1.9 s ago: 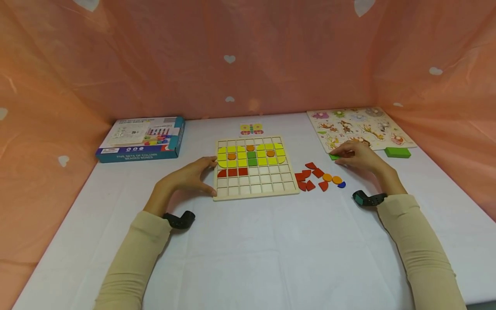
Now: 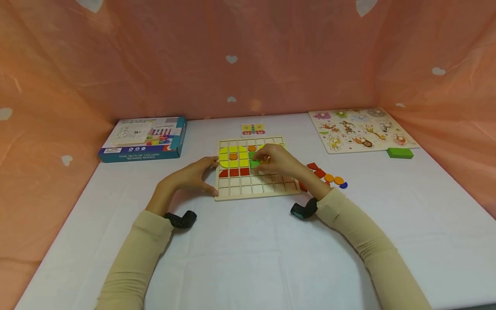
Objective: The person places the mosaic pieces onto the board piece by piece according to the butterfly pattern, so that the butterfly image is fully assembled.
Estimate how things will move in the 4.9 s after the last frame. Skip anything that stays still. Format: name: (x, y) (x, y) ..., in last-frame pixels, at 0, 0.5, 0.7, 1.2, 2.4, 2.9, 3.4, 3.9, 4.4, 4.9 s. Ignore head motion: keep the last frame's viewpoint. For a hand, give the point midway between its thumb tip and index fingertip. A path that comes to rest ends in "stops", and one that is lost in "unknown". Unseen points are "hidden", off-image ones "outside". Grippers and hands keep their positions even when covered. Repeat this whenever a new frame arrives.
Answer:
red square tile: hidden hidden hidden hidden (301, 177) (303, 171) (302, 170) (300, 166) (268, 164) (265, 170)
right hand: (251, 166) (250, 171) (250, 171) (250, 170) (298, 177) (299, 171) (299, 171) (296, 167) (264, 167) (260, 170)

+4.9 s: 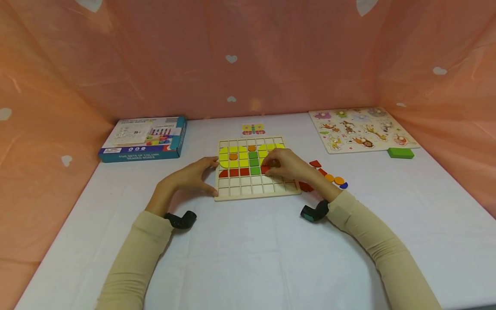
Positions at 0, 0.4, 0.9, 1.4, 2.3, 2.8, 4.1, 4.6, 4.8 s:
red square tile: (320, 173) (320, 173) (320, 173) (320, 171) (297, 161) (275, 169) stops
right hand: (261, 170) (263, 165) (309, 158) (316, 173) (293, 164) (271, 171) (312, 162) (312, 157) (311, 161)

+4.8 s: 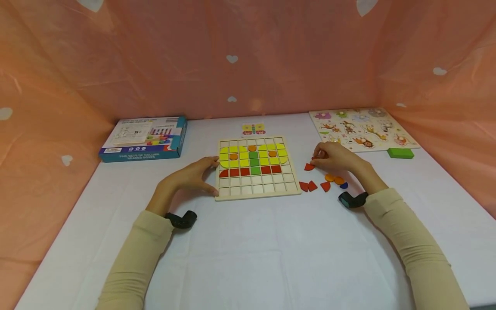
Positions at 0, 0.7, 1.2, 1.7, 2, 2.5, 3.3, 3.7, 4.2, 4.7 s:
red quarter-circle tile: (315, 160) (311, 154) (282, 154) (286, 163) (285, 166) stops
right hand: (311, 161) (307, 156) (278, 158) (280, 167) (281, 168) (282, 169) (285, 161) (303, 155) (306, 169) (299, 165)

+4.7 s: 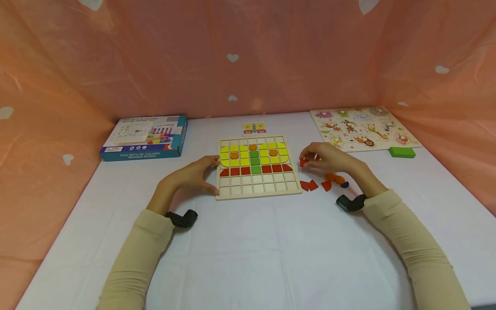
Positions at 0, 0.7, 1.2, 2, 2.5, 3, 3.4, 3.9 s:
red quarter-circle tile: (303, 162) (289, 175) stops
orange round tile: (330, 177) (330, 177) (330, 177) (330, 177) (330, 177) (331, 177) (313, 163) (276, 167)
right hand: (300, 164) (285, 175) (285, 176) (291, 164) (323, 170) (326, 178) (309, 164) (274, 169)

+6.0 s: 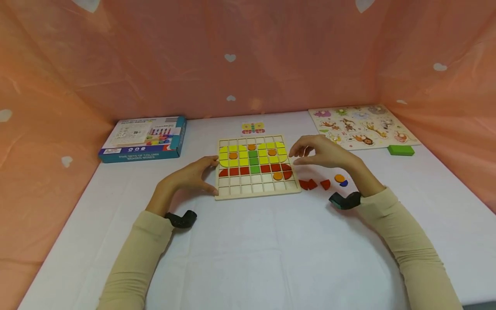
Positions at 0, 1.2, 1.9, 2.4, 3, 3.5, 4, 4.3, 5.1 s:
red quarter-circle tile: (325, 184) (325, 184) (276, 168) (267, 175) stops
right hand: (291, 161) (320, 186) (273, 170) (265, 176) (262, 178) (262, 178) (262, 178) (263, 175) (337, 176)

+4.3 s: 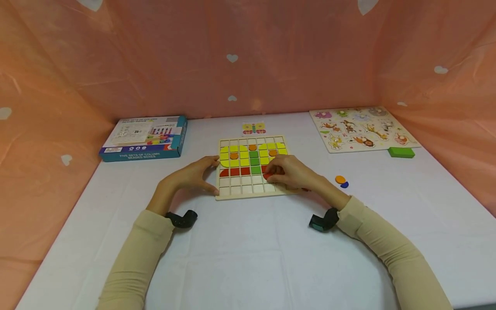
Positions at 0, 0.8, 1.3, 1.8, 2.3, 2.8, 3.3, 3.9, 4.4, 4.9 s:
blue semicircle tile: (345, 184) (345, 184) (343, 183) (343, 182) (301, 167) (256, 174) stops
right hand: (263, 176) (337, 177) (340, 183) (339, 183) (299, 169) (253, 177) (252, 178) (253, 175) (292, 166) (307, 186)

